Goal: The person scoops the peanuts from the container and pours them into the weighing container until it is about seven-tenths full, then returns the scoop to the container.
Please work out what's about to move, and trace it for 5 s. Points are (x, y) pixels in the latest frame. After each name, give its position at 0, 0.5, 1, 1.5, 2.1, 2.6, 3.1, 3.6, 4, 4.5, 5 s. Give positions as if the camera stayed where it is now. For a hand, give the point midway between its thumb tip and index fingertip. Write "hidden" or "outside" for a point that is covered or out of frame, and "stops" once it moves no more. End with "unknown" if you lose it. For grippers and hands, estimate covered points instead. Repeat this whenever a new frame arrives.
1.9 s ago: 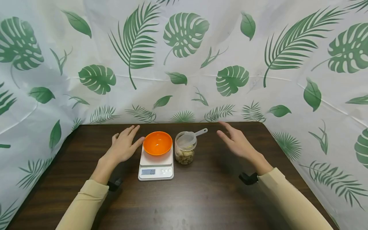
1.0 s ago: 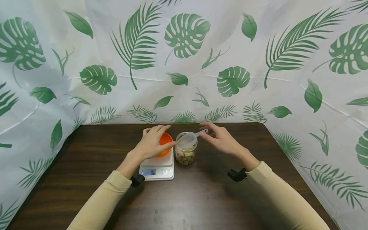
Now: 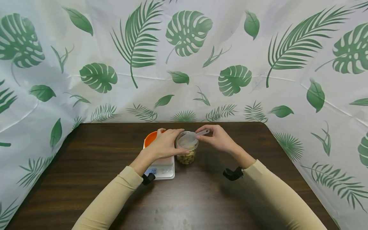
translucent plastic scoop: (191, 137) (191, 137) (195, 132) (197, 131) (195, 133) (192, 136) (192, 137) stops
right hand: (202, 136) (202, 135) (207, 129) (207, 128) (200, 131) (196, 136) stops

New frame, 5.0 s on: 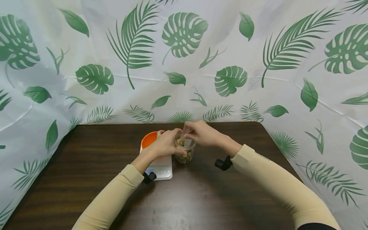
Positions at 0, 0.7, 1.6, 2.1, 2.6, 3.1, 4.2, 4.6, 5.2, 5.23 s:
translucent plastic scoop: (187, 139) (185, 138) (185, 138) (188, 136) (188, 136) (189, 136) (192, 134) (193, 133) stops
right hand: (190, 136) (188, 136) (190, 134) (196, 132) (199, 132) (202, 131) (206, 131) (207, 131) stops

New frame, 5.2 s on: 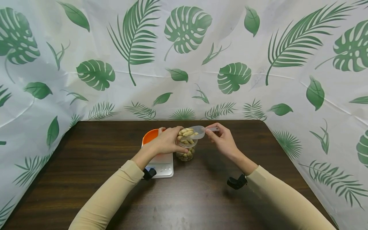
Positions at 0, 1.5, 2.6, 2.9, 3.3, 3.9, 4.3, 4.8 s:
translucent plastic scoop: (197, 132) (199, 132) (200, 133) (201, 132) (199, 131) (193, 128) (190, 127) (185, 127)
scoopful of peanuts: (187, 133) (189, 132) (192, 132) (192, 132) (190, 130) (184, 127) (181, 127) (175, 127)
left hand: (193, 141) (195, 138) (196, 138) (196, 137) (192, 135) (183, 134) (174, 133) (165, 139)
right hand: (212, 129) (215, 131) (216, 132) (216, 131) (216, 130) (210, 127) (206, 126) (201, 125)

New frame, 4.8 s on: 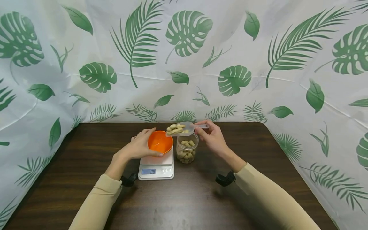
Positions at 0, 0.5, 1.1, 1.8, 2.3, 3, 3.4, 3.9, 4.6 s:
translucent plastic scoop: (186, 129) (180, 131) (177, 133) (179, 132) (187, 130) (194, 128) (196, 130) (195, 132) (194, 133)
scoopful of peanuts: (176, 129) (170, 132) (165, 140) (157, 146) (157, 146) (157, 146) hidden hidden hidden
left hand: (165, 140) (165, 142) (165, 142) (164, 143) (163, 142) (175, 138) (182, 139) (189, 141) (191, 141)
right hand: (202, 127) (196, 128) (191, 130) (193, 128) (203, 126) (209, 124) (208, 126) (205, 128) (201, 130)

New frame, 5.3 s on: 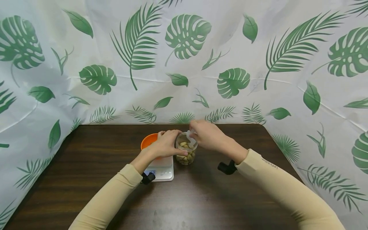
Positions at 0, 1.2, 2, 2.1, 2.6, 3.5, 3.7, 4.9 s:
right hand: (196, 135) (191, 138) (193, 134) (192, 136) (197, 132) (200, 136) (200, 137) (205, 134)

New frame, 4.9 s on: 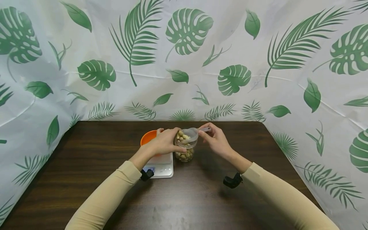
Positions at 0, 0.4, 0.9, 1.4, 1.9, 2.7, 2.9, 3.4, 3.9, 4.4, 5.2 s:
translucent plastic scoop: (191, 134) (194, 133) (195, 133) (196, 133) (197, 133) (198, 133) (198, 133) (198, 132) (199, 132) (198, 129) (184, 126)
scoopful of peanuts: (183, 136) (184, 136) (184, 135) (185, 133) (186, 133) (187, 133) (187, 132) (189, 133) (189, 132) (188, 129) (174, 128)
left hand: (191, 142) (191, 140) (191, 142) (191, 142) (192, 142) (192, 139) (192, 138) (193, 138) (192, 137) (185, 133) (167, 136)
right hand: (205, 131) (207, 130) (209, 131) (211, 131) (212, 131) (215, 132) (215, 132) (214, 132) (216, 132) (214, 128) (200, 124)

